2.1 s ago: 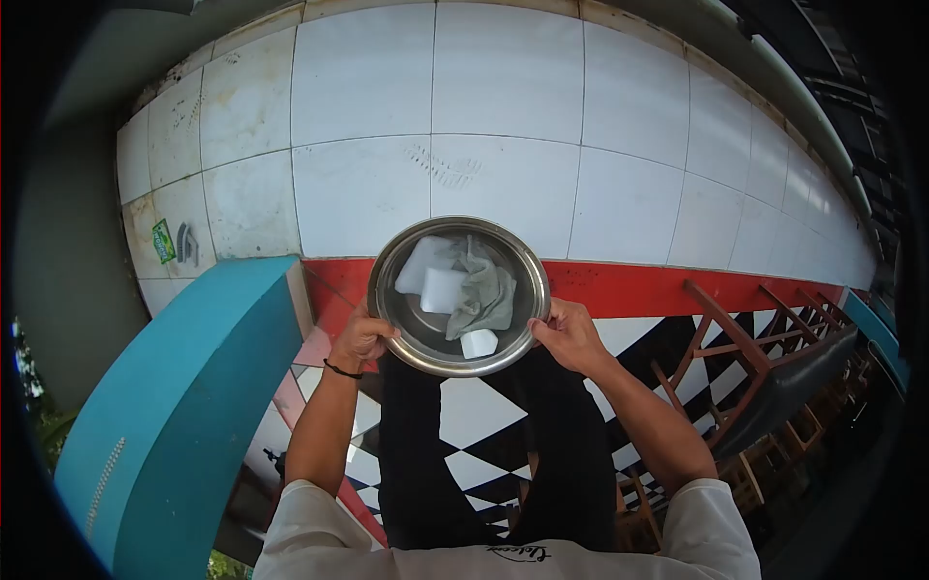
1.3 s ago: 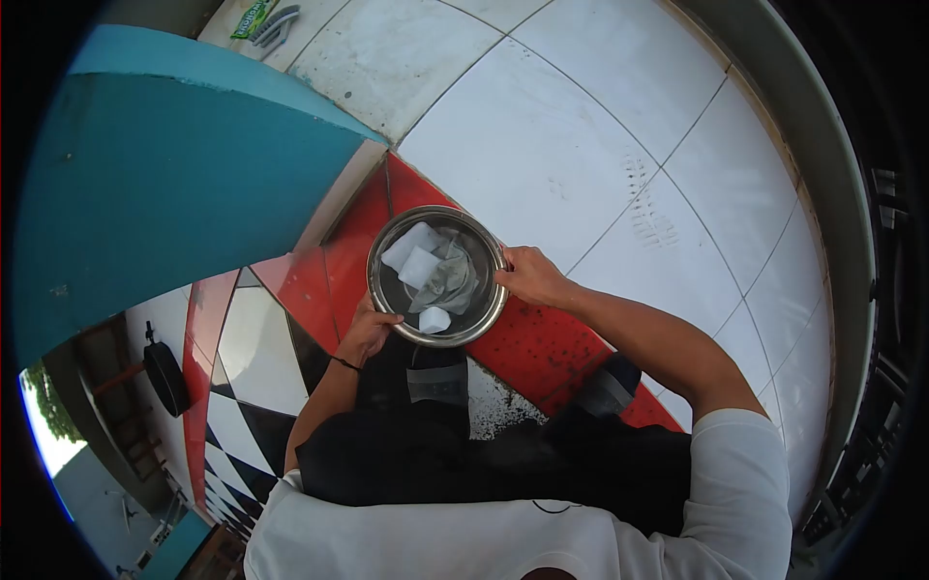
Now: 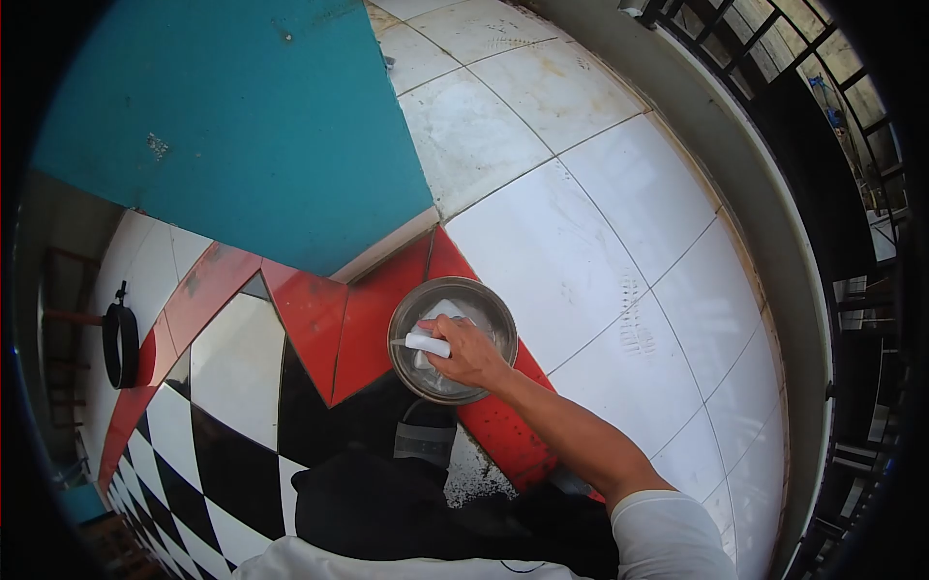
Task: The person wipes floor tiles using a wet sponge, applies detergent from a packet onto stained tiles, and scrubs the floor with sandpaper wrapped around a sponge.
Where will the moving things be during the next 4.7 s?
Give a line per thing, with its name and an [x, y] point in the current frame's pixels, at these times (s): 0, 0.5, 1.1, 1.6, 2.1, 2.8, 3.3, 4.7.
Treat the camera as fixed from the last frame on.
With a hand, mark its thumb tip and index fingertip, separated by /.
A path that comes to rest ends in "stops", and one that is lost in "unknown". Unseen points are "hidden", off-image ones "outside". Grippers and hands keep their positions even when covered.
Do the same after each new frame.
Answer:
white rectangular sponge: [428, 345] [436, 318] [463, 335] [477, 362] [471, 368] [459, 371] [445, 371] [608, 345]
gray sandpaper sheet: hidden [424, 340] [443, 384] [433, 376] [431, 372] [426, 367] [424, 361] [469, 355]
left hand: [368, 445]/[375, 444] [374, 489]/[379, 494] [446, 383]/[432, 376] [441, 384]/[433, 364] [441, 384]/[434, 358] [443, 388]/[436, 361] [443, 390]/[437, 362] [573, 350]/[528, 276]
right hand: [425, 353]/[436, 339] [429, 331]/[442, 320] [451, 307]/[449, 303] [461, 328]/[443, 329] [457, 315]/[445, 331] [448, 342]/[450, 354] [445, 349]/[442, 363] [642, 348]/[659, 333]

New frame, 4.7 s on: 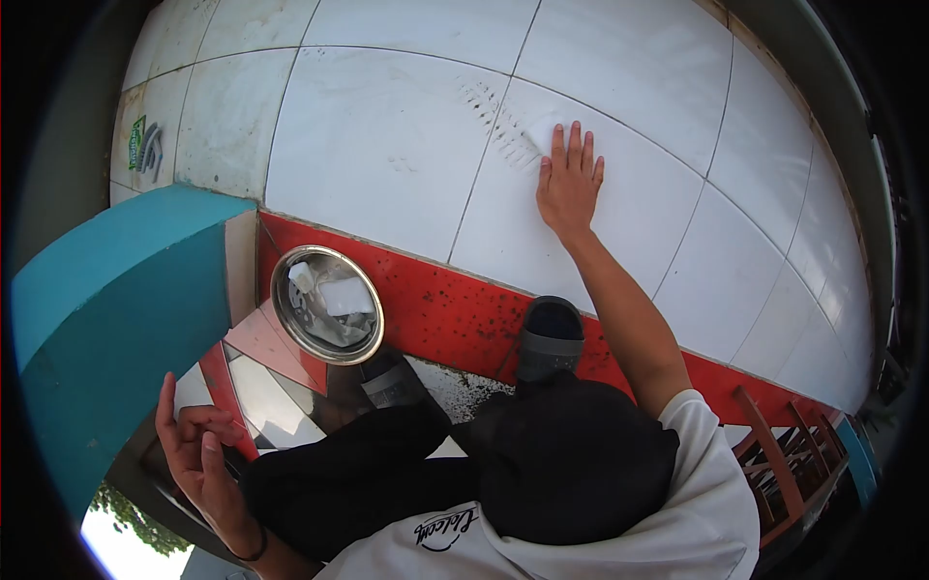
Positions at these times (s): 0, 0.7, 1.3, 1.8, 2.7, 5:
white rectangular sponge: [559, 146] [616, 89] [467, 109] [414, 132] [359, 168] hidden
left hand: [204, 425]/[166, 373] [205, 413]/[166, 352] [217, 396]/[185, 332] [222, 404]/[192, 340] unknown
right hand: [547, 160]/[560, 127] [613, 96]/[631, 75] [477, 127]/[469, 94] [424, 155]/[418, 117] [366, 194]/[351, 157] unknown

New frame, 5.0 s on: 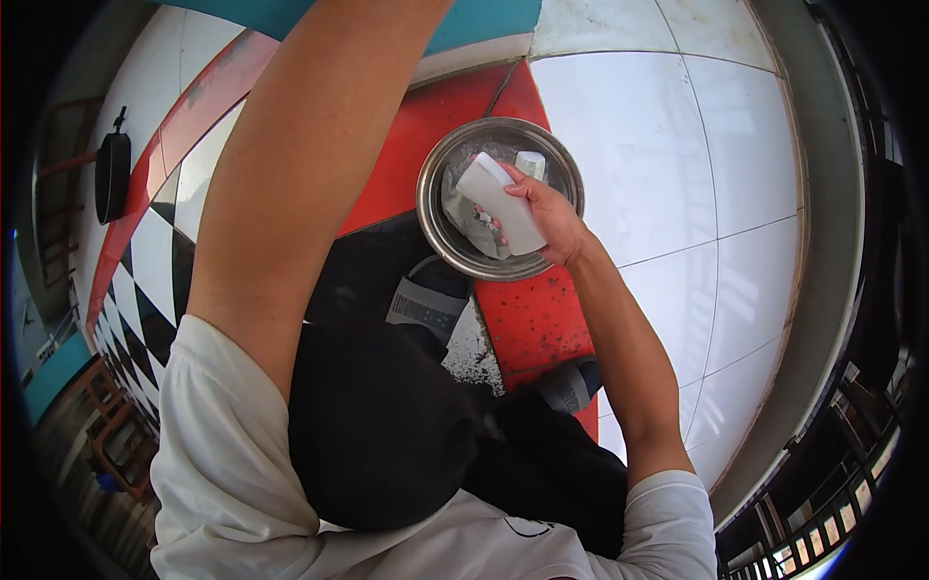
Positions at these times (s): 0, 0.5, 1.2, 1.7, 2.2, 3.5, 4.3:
white rectangular sponge: hidden hidden [489, 194] [502, 219] [760, 236] [651, 61] [583, 35]

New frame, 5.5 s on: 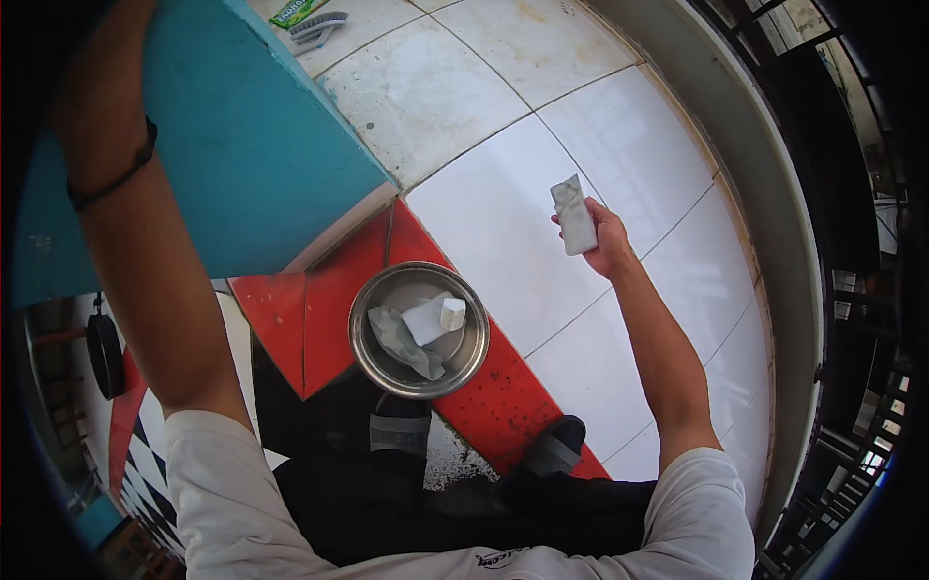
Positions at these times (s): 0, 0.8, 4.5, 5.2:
white rectangular sponge: [573, 215] [404, 342] [680, 446] [703, 407]
right hand: [586, 201]/[566, 194] [400, 367]/[390, 330] [671, 447]/[684, 442] unknown

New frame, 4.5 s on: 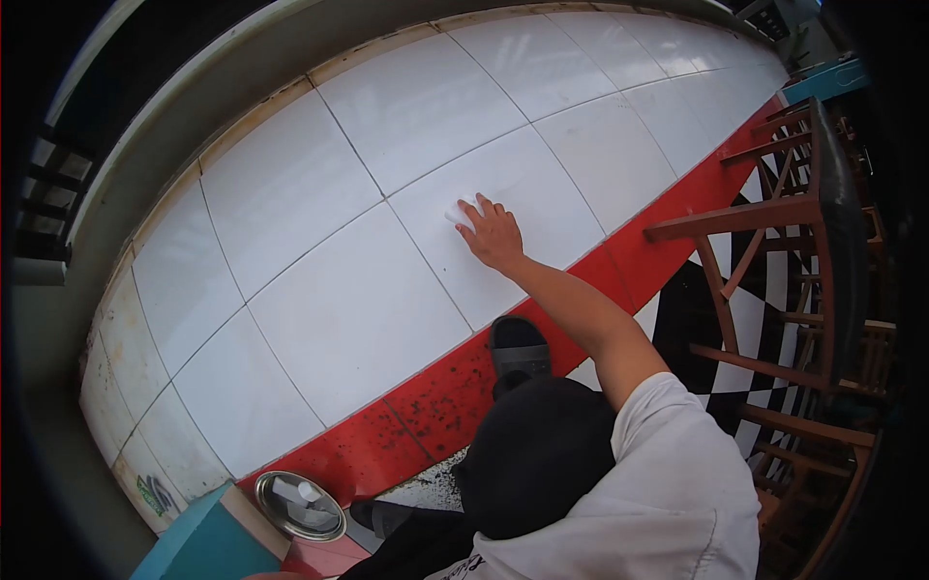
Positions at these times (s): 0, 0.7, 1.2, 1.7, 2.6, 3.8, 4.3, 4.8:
white rectangular sponge: [466, 217] [417, 178] [387, 155] [299, 255] [314, 133] [561, 152] [557, 155] [578, 112]

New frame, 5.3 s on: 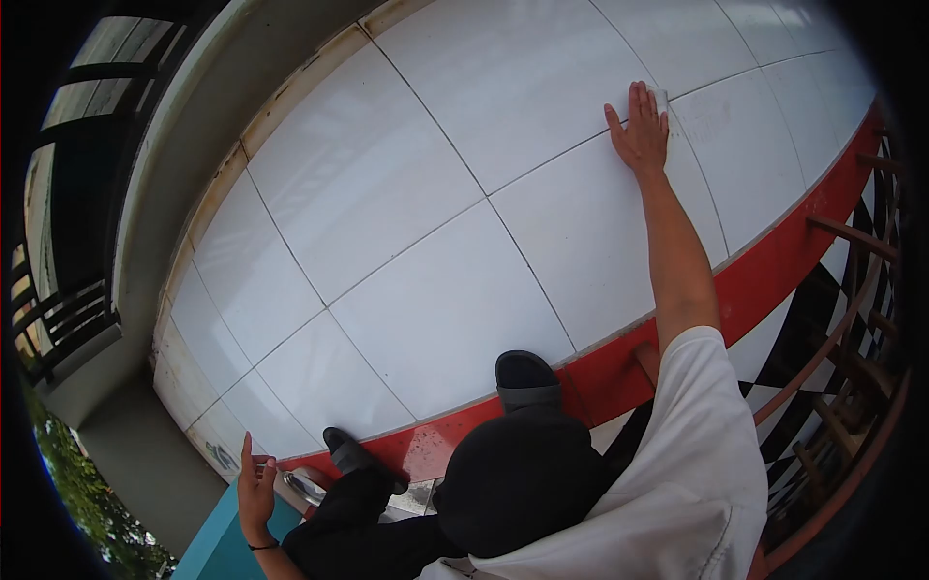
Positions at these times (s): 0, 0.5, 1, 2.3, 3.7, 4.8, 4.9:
white rectangular sponge: [650, 107] [364, 252] [720, 141] [724, 132] [731, 119] [779, 103] [790, 145]
left hand: [272, 464]/[247, 434] [268, 451]/[245, 418] [268, 440]/[245, 408] [599, 211]/[512, 156] stops
right hand: [598, 111]/[626, 85] [370, 301]/[346, 264] [673, 120]/[705, 109] [683, 125]/[713, 111] [705, 122]/[723, 104] [759, 85]/[777, 91] [776, 126]/[791, 130]

